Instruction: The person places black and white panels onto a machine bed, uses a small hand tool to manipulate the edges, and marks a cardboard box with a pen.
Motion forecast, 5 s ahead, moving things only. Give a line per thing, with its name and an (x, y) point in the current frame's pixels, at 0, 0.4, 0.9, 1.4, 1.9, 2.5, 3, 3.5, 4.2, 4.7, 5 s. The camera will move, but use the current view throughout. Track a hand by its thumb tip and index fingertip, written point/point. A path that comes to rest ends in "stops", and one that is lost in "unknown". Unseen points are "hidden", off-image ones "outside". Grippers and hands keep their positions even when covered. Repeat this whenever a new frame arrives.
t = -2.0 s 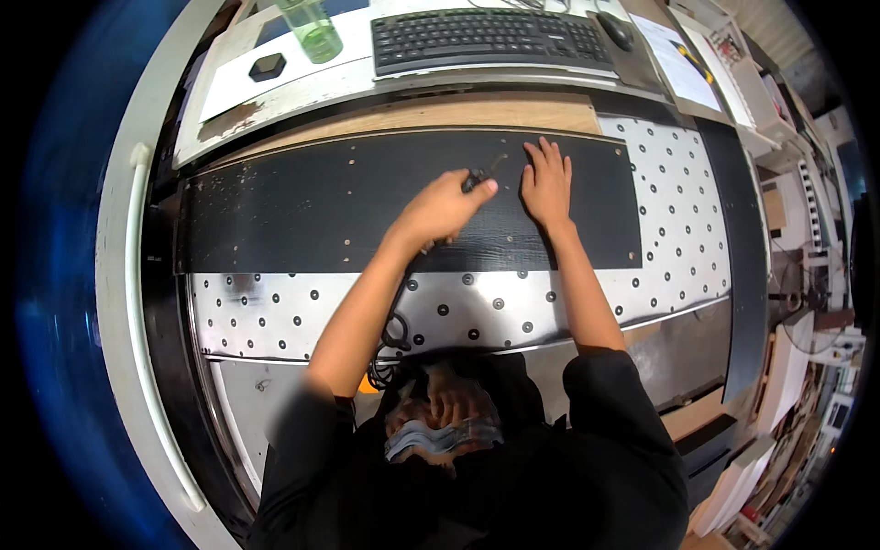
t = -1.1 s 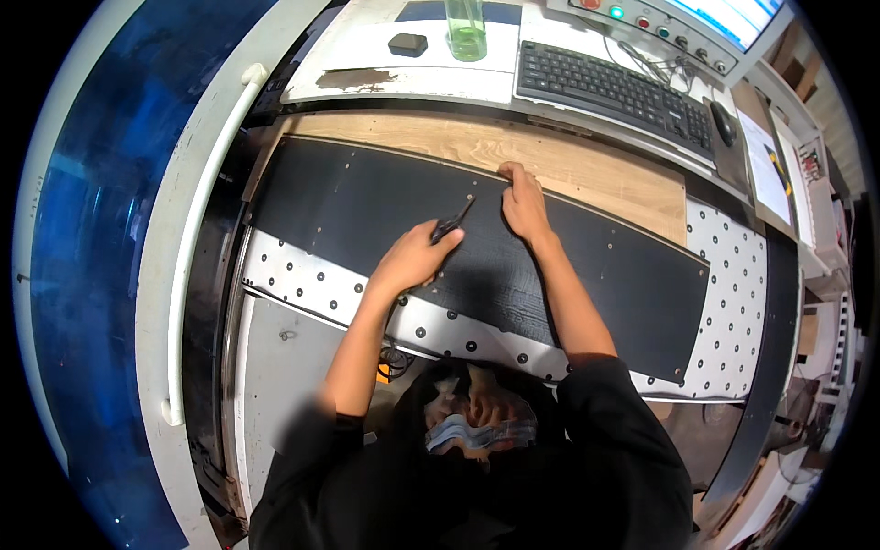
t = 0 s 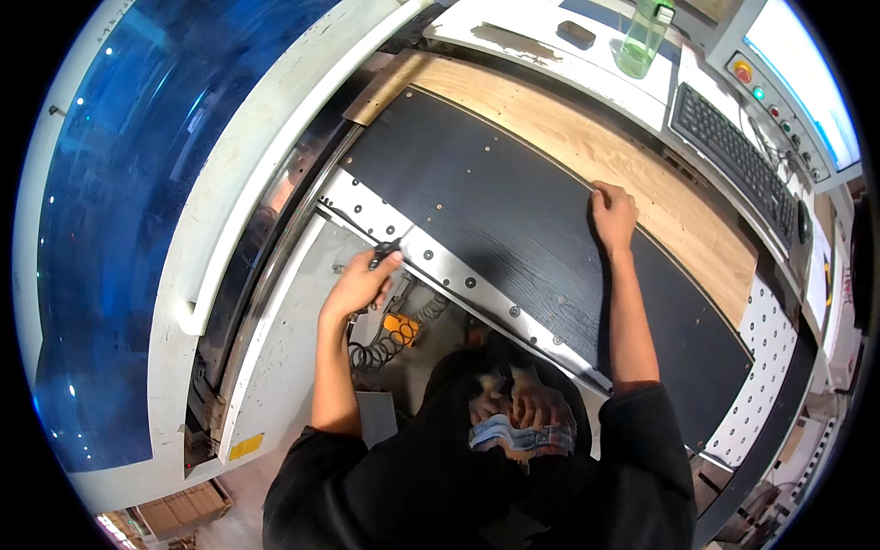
black air blow gun: (384, 252) (418, 258) (319, 171) (399, 110) (470, 246) (216, 207) (233, 223) stops
black panel with drilled holes: (539, 241) (514, 227) (495, 215) (537, 223) (616, 265) (610, 323) (644, 449) (689, 523) (719, 497) (744, 477) (757, 461)
left hand: (405, 256)/(397, 273) (431, 273)/(420, 289) (337, 173)/(328, 192) (414, 112)/(405, 130) (460, 260)/(445, 269) (235, 193)/(207, 203) (465, 318)/(474, 311) (601, 463)/(593, 462) (713, 471)/(706, 473) (507, 401)/(505, 402) (473, 410)/(472, 413)
right hand: (598, 193)/(598, 186) (583, 185)/(581, 172) (585, 184)/(585, 173) (580, 185)/(579, 176) (599, 208)/(599, 192) (705, 345)/(714, 333) (675, 467)/(664, 470) outside outside outside (688, 542)/(686, 546)

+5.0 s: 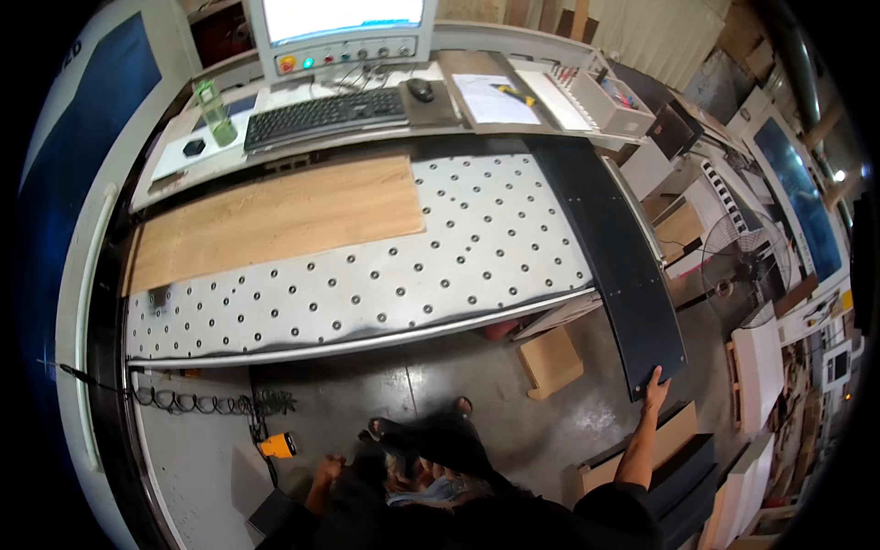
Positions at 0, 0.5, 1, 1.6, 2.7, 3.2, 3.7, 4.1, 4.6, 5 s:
black panel with drilled holes: (616, 254) (586, 216) stops
plain black panel: (275, 513) (275, 513) (275, 513) (275, 513) (270, 505) (329, 378) (275, 312) (201, 266) (208, 234) (195, 228)
left hand: (340, 458)/(343, 460) (287, 424)/(287, 420) (335, 501)/(342, 502) (380, 523)/(386, 518) outside/(385, 547) (335, 450)/(347, 441) (265, 361)/(274, 370) (170, 310)/(157, 318) (184, 277)/(159, 290) (175, 280)/(150, 292)
right hand: (658, 365)/(667, 368) (363, 274)/(359, 249) (229, 256)/(222, 244) (216, 455)/(211, 455) (212, 399)/(227, 394) (556, 225)/(555, 225) (556, 284)/(556, 299) (419, 258)/(430, 236) (381, 238)/(386, 220) (358, 241)/(365, 223)

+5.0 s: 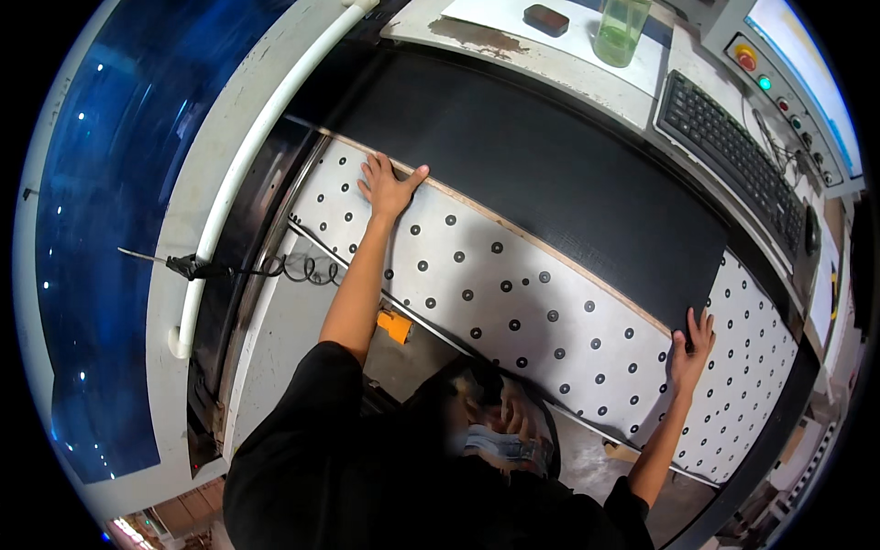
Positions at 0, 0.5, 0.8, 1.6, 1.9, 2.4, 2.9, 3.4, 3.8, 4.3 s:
plain black panel: (536, 179) (545, 170) (540, 161) (580, 183) (595, 216) outside hidden hidden hidden hidden
left hand: (429, 171)/(376, 156) (428, 174)/(371, 153) (428, 177)/(370, 156) (422, 171)/(371, 152) (417, 163)/(378, 146) outside outside unknown
right hand: (677, 329)/(691, 309) (673, 332)/(694, 313) (673, 331)/(694, 314) (669, 333)/(692, 312) (665, 330)/(689, 324) (520, 458)/(530, 457) (484, 511)/(486, 507) outside (476, 532)/(482, 529) outside

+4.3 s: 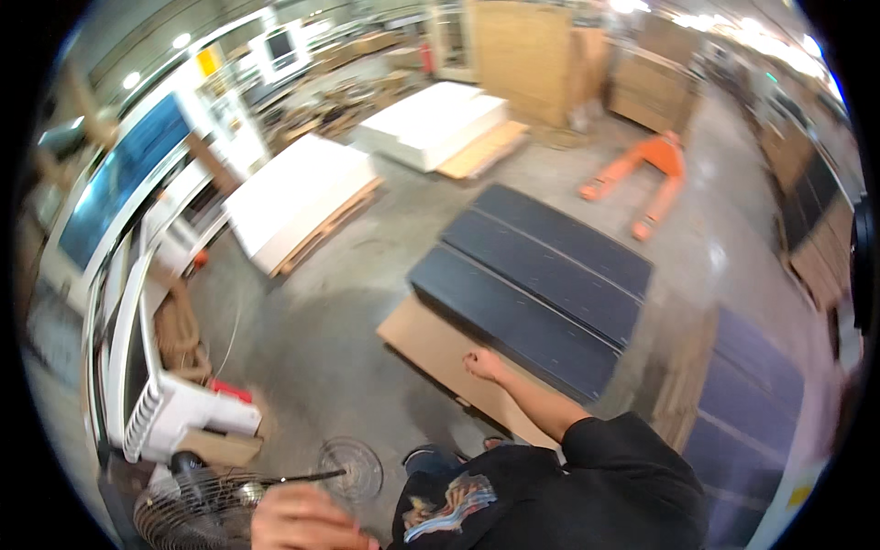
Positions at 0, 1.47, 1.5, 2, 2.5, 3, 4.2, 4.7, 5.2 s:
orange air blow gun: hidden (164, 194) (164, 194) (164, 194) (164, 194) (164, 194) (125, 243) (130, 233) (142, 222)
left hand: outside (225, 309)/(230, 310) (221, 303)/(225, 304) (167, 230)/(168, 232) (141, 241)/(140, 242) (127, 267)/(121, 268) (127, 264)/(121, 269) (116, 282)/(111, 287) (119, 270)/(114, 274)
right hand: (468, 358)/(468, 358) (247, 226)/(249, 230) (247, 228)/(250, 233) (240, 245)/(245, 246) (184, 214)/(185, 217) (170, 196)/(170, 191) (127, 244)/(126, 248) (131, 234)/(134, 235) (141, 224)/(144, 224)

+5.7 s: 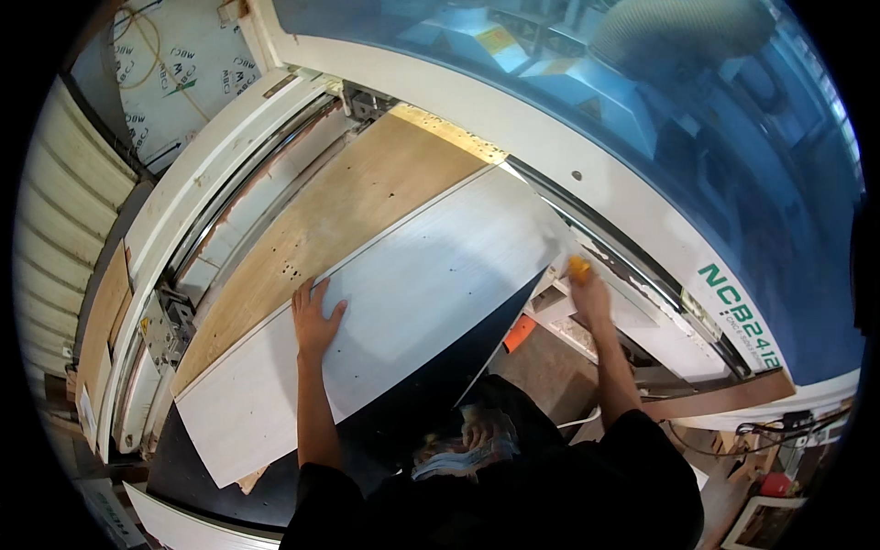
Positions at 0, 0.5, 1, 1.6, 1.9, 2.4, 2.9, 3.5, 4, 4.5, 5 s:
white panel with drilled holes: (378, 323) (389, 309) (390, 379) (365, 440) (348, 504) outside outside outside outside outside outside
orange air blow gun: (579, 269) (633, 300) stops
wooden board with drill holes: (323, 227) (323, 227) (323, 227) (323, 227) (323, 227) (323, 227) (323, 227) (323, 227) (323, 227) (306, 282) (303, 291)
left hand: (344, 304)/(327, 280) (365, 283)/(347, 261) (369, 356)/(346, 341) (358, 470)/(339, 485) (368, 535)/(344, 548) outside outside outside outside (304, 407)/(279, 382) (308, 383)/(287, 361)
right hand: (570, 275)/(582, 268) (630, 299)/(644, 287) (577, 262)/(587, 251) (608, 275)/(609, 266) (602, 327)/(597, 322) (456, 425)/(456, 410) (401, 534)/(397, 524) (407, 531)/(400, 523) (384, 470)/(384, 466) (411, 358)/(406, 336) (409, 359)/(404, 337)

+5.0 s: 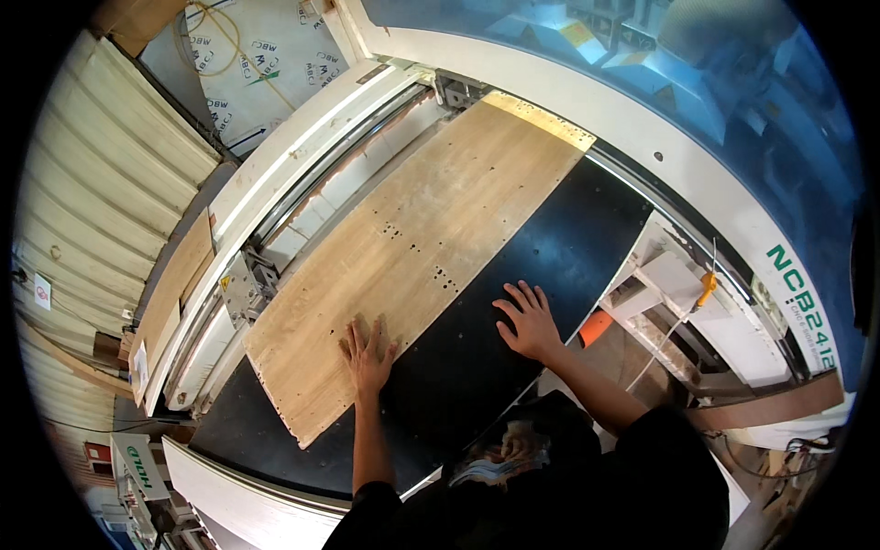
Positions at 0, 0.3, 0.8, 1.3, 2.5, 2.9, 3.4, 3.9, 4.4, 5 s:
wooden board with drill holes: (401, 254) (405, 254) (391, 269) (427, 290) stops
plain white panel: hidden hidden hidden outside outside outside outside outside outside (553, 530)
left hand: (395, 344)/(377, 321) (408, 330)/(390, 308) (416, 314)/(398, 292) (471, 354)/(464, 336) (637, 508)/(634, 505) (546, 536)/(547, 529) (532, 543)/(540, 537) (557, 542)/(545, 535) (576, 527)/(568, 518) (367, 444)/(359, 442)
right hand: (502, 323)/(499, 302) (506, 321)/(504, 301) (511, 319)/(508, 301) (563, 470)/(563, 464) outside outside outside outside outside (568, 549)/(560, 541)

